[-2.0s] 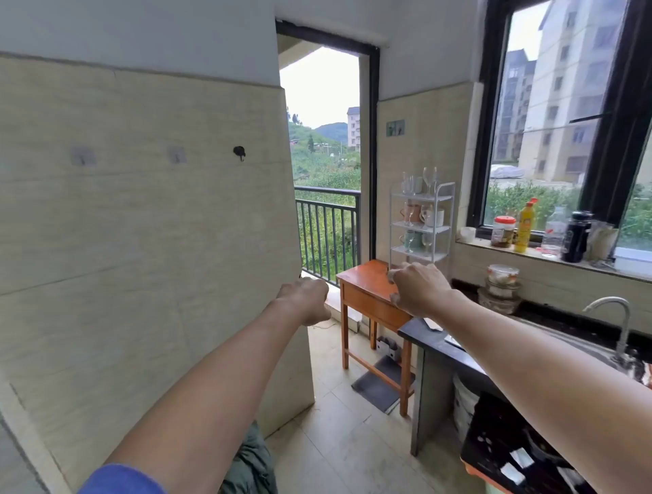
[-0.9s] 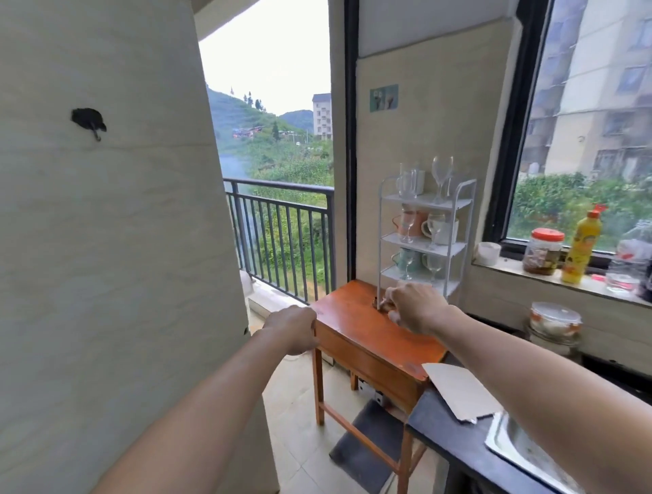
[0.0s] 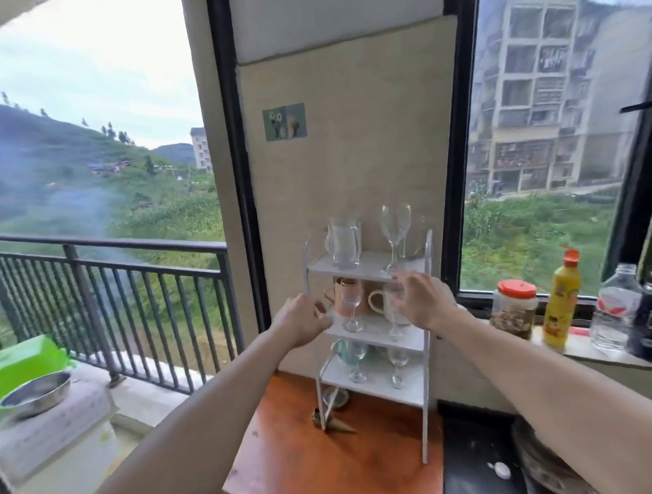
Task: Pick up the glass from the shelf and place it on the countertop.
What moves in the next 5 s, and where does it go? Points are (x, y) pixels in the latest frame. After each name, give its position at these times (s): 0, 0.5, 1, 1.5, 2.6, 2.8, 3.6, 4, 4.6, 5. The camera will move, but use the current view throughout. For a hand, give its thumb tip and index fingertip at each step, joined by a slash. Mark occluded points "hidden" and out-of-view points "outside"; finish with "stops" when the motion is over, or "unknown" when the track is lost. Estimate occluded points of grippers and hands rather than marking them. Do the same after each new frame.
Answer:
tall clear glass mug: (345, 241) (345, 241) (345, 242) (362, 320) hidden hidden hidden hidden hidden hidden
large wine glass: (395, 232) (395, 232) (384, 234) (412, 295) hidden hidden hidden hidden hidden hidden
left hand: (332, 318)/(324, 314) (353, 233)/(357, 242) (327, 226)/(335, 239) (340, 289)/(331, 300) unknown
right hand: (395, 290)/(395, 278) (389, 250)/(398, 243) (372, 240)/(392, 234) (399, 299)/(417, 286) unknown

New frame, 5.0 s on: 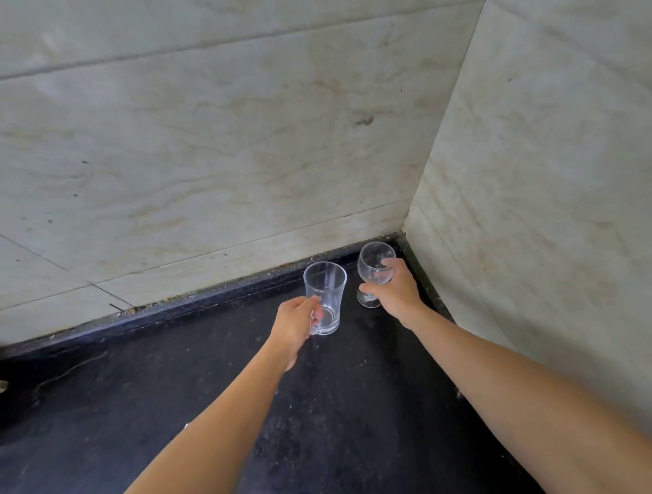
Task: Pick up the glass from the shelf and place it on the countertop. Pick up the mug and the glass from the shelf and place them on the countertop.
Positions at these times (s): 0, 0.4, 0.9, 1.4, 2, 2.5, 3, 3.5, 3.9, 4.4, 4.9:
left hand: (314, 299)/(321, 313) (319, 310)/(324, 320) (218, 426)/(222, 430) outside unknown
right hand: (360, 288)/(380, 263) (362, 297)/(379, 273) (290, 377)/(290, 358) outside unknown

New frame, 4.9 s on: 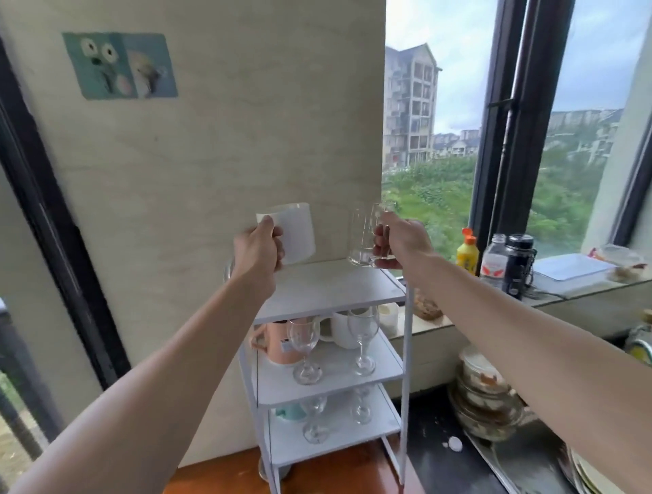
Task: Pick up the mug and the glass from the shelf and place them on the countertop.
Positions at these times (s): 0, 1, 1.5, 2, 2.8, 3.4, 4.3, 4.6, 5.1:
white ceramic mug: (289, 233) outside hidden hidden hidden hidden hidden hidden hidden
patterned glass mug: (368, 234) outside hidden hidden hidden hidden hidden hidden hidden
left hand: (269, 223)/(279, 232) outside unknown
right hand: (381, 215)/(376, 231) outside unknown

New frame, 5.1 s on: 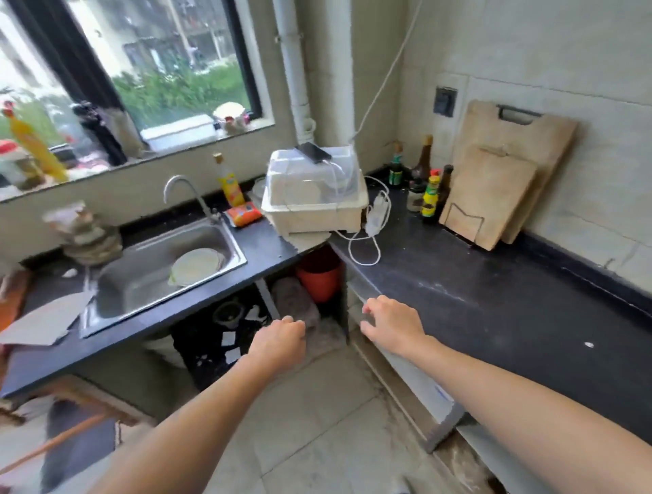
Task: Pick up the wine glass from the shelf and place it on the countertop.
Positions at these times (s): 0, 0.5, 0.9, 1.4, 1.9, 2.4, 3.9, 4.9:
small wine glass: hidden hidden outside outside outside outside (30, 309) (408, 390)
small wine glass: hidden hidden outside outside outside outside (50, 343) outside
left hand: (301, 335)/(299, 333) (79, 345)/(78, 350) outside outside outside outside (15, 314)/(30, 319) (410, 398)/(403, 398)
right hand: (362, 317)/(364, 308) (125, 307)/(129, 298) outside outside outside outside (47, 337)/(75, 337) outside

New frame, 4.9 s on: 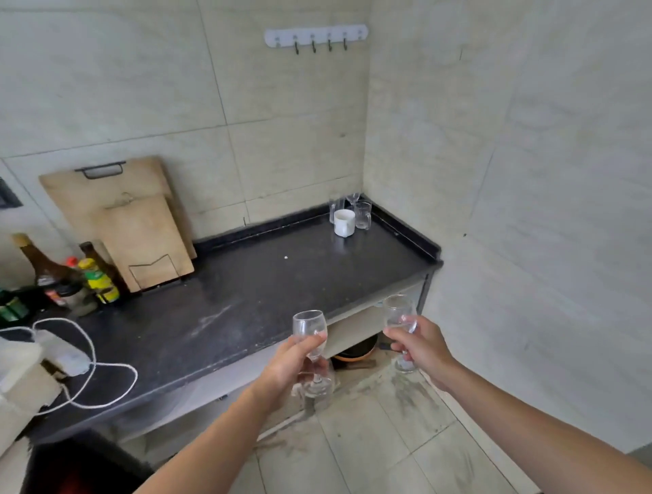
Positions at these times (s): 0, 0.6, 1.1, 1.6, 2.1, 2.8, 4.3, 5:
small wine glass: (312, 346) (328, 247) (346, 230) (348, 222) (358, 232) stops
small wine glass: (401, 327) (386, 236) (384, 219) (371, 212) (375, 224) stops
left hand: (326, 334)/(321, 346) (338, 240)/(332, 244) (354, 227)/(346, 226) (358, 227)/(351, 219) (347, 245)/(340, 247) (291, 457)/(275, 467) unknown
right hand: (384, 331)/(397, 320) (375, 239)/(385, 233) (375, 223)/(384, 217) (365, 221)/(370, 212) (373, 249)/(376, 252) (288, 376)/(278, 376) unknown

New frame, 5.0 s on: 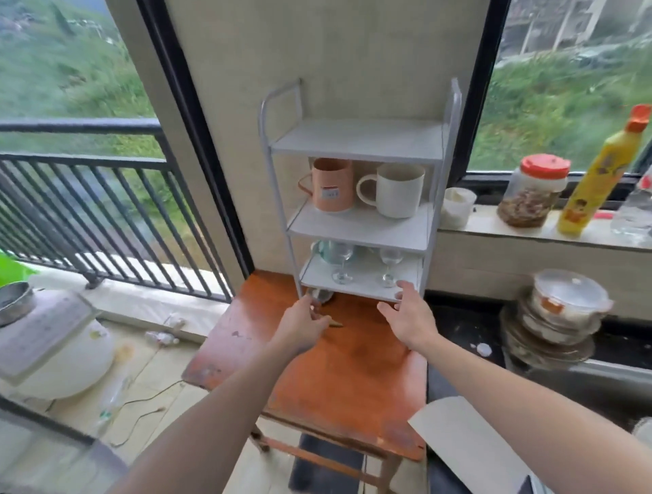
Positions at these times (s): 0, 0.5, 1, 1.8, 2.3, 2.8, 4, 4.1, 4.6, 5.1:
small wine glass: (341, 261) (338, 255) (333, 274) outside hidden hidden hidden hidden hidden hidden
small wine glass: (390, 264) (388, 264) (389, 294) hidden hidden hidden hidden hidden hidden hidden
left hand: (328, 314)/(320, 305) (346, 269)/(338, 254) (345, 288)/(343, 277) outside unknown
right hand: (379, 302)/(395, 283) (376, 267)/(391, 259) (377, 305)/(390, 291) outside unknown

